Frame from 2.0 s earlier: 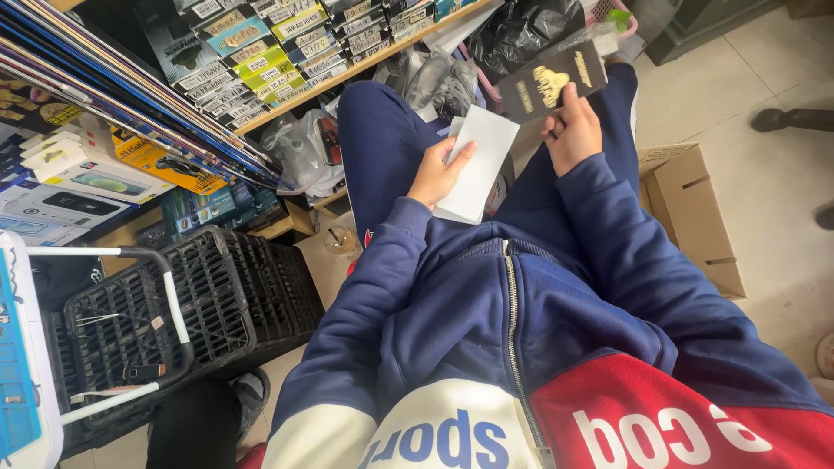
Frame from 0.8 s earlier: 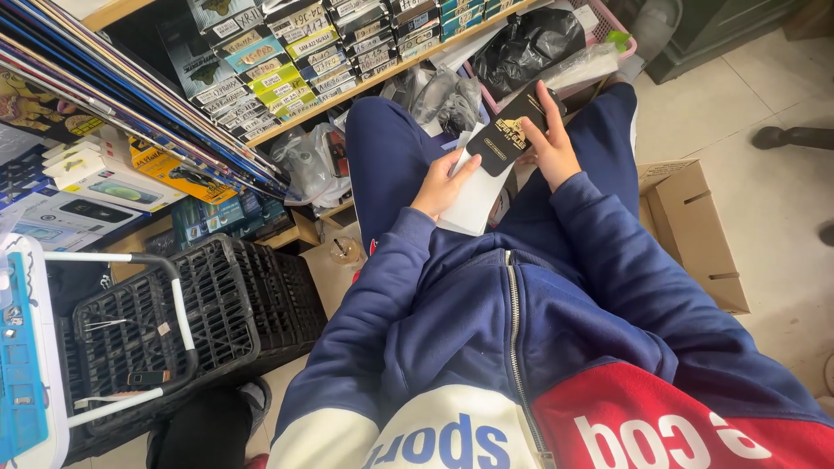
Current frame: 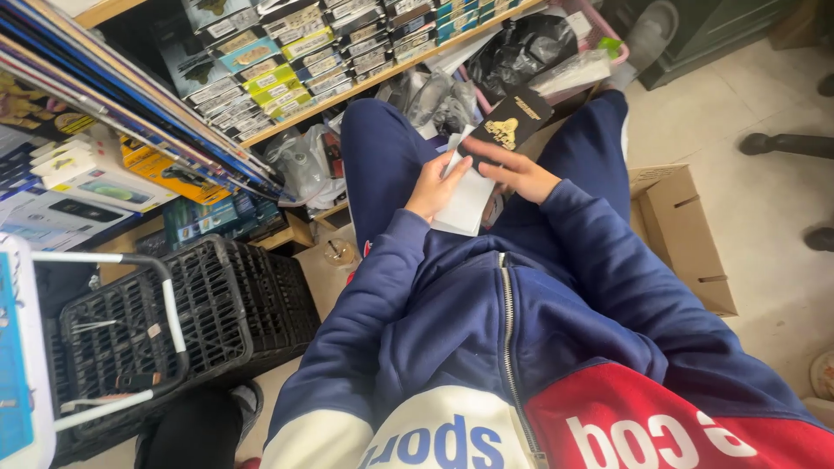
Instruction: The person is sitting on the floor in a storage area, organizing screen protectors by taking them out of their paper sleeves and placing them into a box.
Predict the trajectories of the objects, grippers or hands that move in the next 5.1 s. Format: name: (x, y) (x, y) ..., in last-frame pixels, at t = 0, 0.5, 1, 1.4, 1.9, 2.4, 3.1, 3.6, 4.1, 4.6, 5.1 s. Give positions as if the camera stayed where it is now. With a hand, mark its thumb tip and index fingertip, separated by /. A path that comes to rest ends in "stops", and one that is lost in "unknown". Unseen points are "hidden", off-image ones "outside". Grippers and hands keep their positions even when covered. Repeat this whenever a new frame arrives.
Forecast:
black screen protector with gold logo: (504, 129) (503, 134) (499, 132) (494, 124) (484, 119) (492, 123) (488, 119) (501, 132) stops
left hand: (472, 158)/(473, 165) (469, 160)/(476, 157) (474, 152)/(474, 162) (462, 154)/(465, 161) (455, 147)/(458, 161) (463, 146)/(464, 161) (461, 144)/(464, 158) (473, 152)/(473, 161) (478, 156)/(478, 165) (469, 159)/(476, 155) (471, 152)/(474, 159)
right hand: (475, 167)/(466, 142) (502, 137)/(518, 98) (514, 128)/(529, 95) (486, 153)/(474, 137) (482, 159)/(470, 134) (515, 124)/(523, 93) (493, 145)/(486, 125) (474, 174)/(462, 148) (496, 143)/(509, 101) (520, 123)/(535, 88) (507, 129)/(507, 102)

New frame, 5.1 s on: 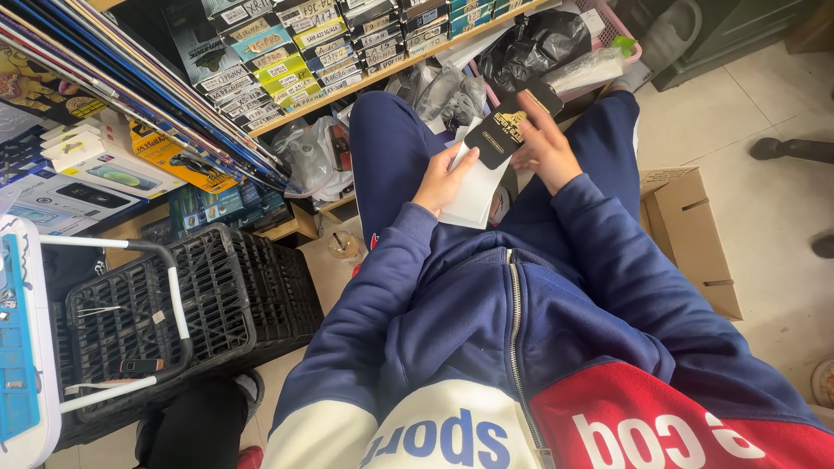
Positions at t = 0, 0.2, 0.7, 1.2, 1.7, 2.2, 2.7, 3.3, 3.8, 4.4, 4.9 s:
black screen protector with gold logo: (512, 125) (506, 123) (497, 112) (510, 123) (517, 133) (520, 127) (513, 124) (498, 112) (502, 116) (511, 122) (512, 124)
right hand: (521, 124)/(521, 96) (524, 122)/(533, 91) (506, 137)/(488, 136) (493, 152)/(478, 127) (530, 122)/(546, 90) (511, 133)/(507, 105) (489, 156)/(477, 138) (490, 162)/(478, 147) (511, 134)/(506, 107) (543, 113)/(552, 87) (493, 147)/(483, 128)

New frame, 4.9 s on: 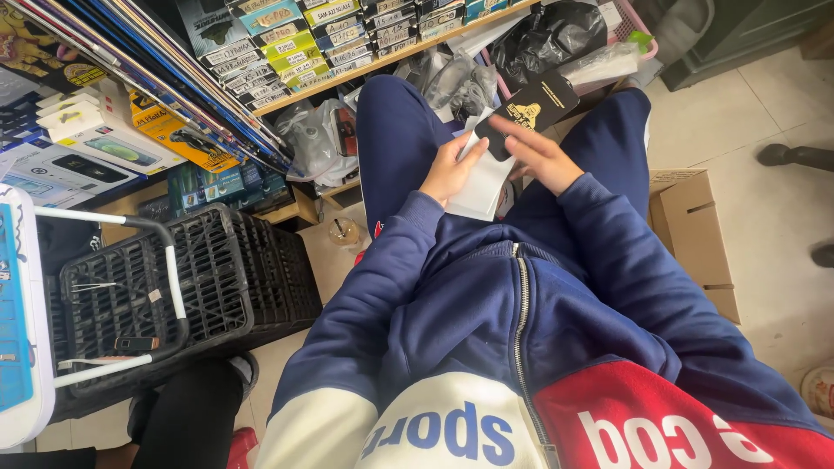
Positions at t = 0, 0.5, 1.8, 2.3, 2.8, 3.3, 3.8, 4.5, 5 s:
black screen protector with gold logo: (525, 115) (529, 117) (524, 120) (525, 118) (515, 106) (510, 106) (511, 101) (529, 117) (528, 121)
left hand: (493, 135)/(495, 143) (498, 140)/(500, 147) (488, 141)/(496, 137) (494, 135)/(495, 148) (484, 131)/(487, 142) (476, 130)/(480, 141) (476, 130)/(478, 142) (493, 136)/(494, 146) (496, 139)/(498, 148)
right hand: (504, 138)/(495, 117) (504, 141)/(502, 109) (541, 113)/(566, 77) (546, 111)/(555, 82) (501, 153)/(486, 136) (521, 126)/(519, 97) (519, 132)/(503, 124) (499, 149)/(487, 128) (519, 129)/(524, 96)

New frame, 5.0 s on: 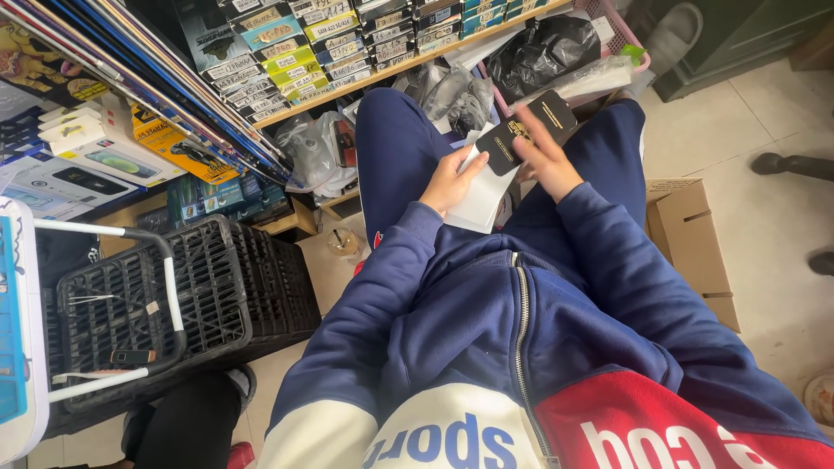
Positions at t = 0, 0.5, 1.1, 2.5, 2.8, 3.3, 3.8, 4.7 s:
black screen protector with gold logo: (525, 132) (525, 129) (524, 127) (515, 119) (522, 126) (524, 129) (525, 131) (557, 113)
left hand: (494, 149)/(496, 158) (493, 147)/(495, 156) (489, 144)/(492, 153) (479, 139)/(482, 153) (484, 149)/(487, 159) (492, 144)/(494, 151) (494, 149)/(495, 156) (483, 150)/(485, 157)
right hand: (516, 139)/(520, 108) (539, 124)/(551, 93) (534, 128)/(545, 96) (544, 120)/(544, 96) (524, 131)/(537, 95) (547, 122)/(564, 92) (529, 129)/(531, 102) (569, 117)/(562, 121)

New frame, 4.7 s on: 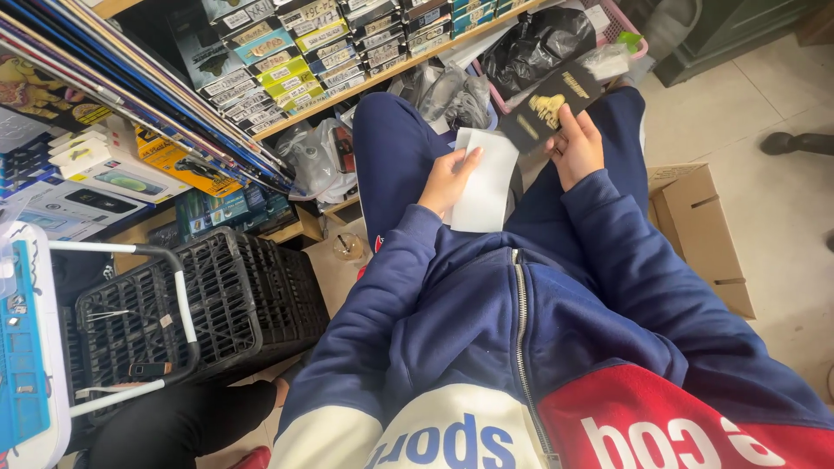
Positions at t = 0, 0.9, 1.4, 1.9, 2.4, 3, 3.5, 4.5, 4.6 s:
stack of white paper sleeves: (478, 191) (474, 194) (469, 203) (477, 182) (479, 186) (475, 180) (475, 175) (488, 183) (487, 182)
black screen protector with gold logo: (550, 107) (513, 127) hidden hidden hidden hidden hidden (528, 119) (530, 117)
white paper sleeve: (485, 180) (486, 178) (494, 162) (635, 105) (653, 258) hidden hidden hidden hidden
left hand: (478, 148)/(481, 156) (483, 150)/(492, 164) (482, 152)/(490, 153) (482, 161)/(491, 150) (485, 166)/(497, 161) (470, 160)/(479, 148) (485, 153)/(478, 129) (499, 161)/(492, 172) (500, 155)/(495, 166)
right hand: (562, 110)/(555, 115) (528, 128)/(539, 91) (519, 132)/(515, 120) (692, 94)/(690, 92) (693, 260)/(695, 256) (707, 168)/(706, 161) (497, 138)/(499, 117) (544, 105)/(541, 111) (546, 106)/(539, 113)

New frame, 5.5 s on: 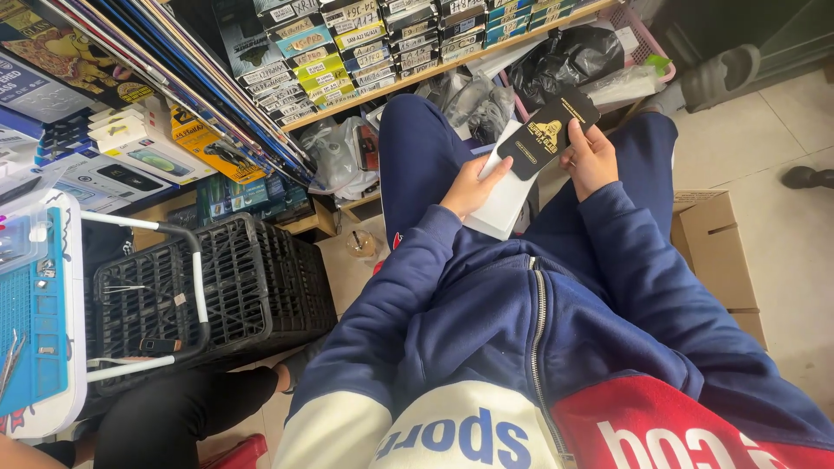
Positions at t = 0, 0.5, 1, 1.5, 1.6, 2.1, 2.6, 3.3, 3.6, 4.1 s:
black screen protector with gold logo: (547, 133) (536, 128) (541, 132) (542, 135) (538, 133) (539, 133) (535, 129) (527, 126) (531, 128) (521, 120)
black screen protector with gold logo: (547, 133) (536, 128) (541, 132) (542, 135) (538, 133) (539, 133) (535, 129) (527, 126) (531, 128) (521, 120)
left hand: (517, 158)/(513, 176) (506, 152)/(504, 170) (510, 158)/(509, 174) (510, 159)/(507, 175) (508, 159)/(505, 174) (506, 157)/(505, 174) (506, 154)/(503, 172) (499, 150)/(499, 168) (498, 155)/(503, 163) (495, 145)/(496, 165)
right hand: (570, 120)/(564, 121) (521, 153)/(508, 131) (527, 152)/(525, 120) (536, 141)/(543, 108) (511, 167)/(504, 138) (522, 155)/(519, 127) (530, 151)/(529, 120) (516, 168)/(503, 153) (557, 129)/(576, 96) (534, 145)/(523, 127)

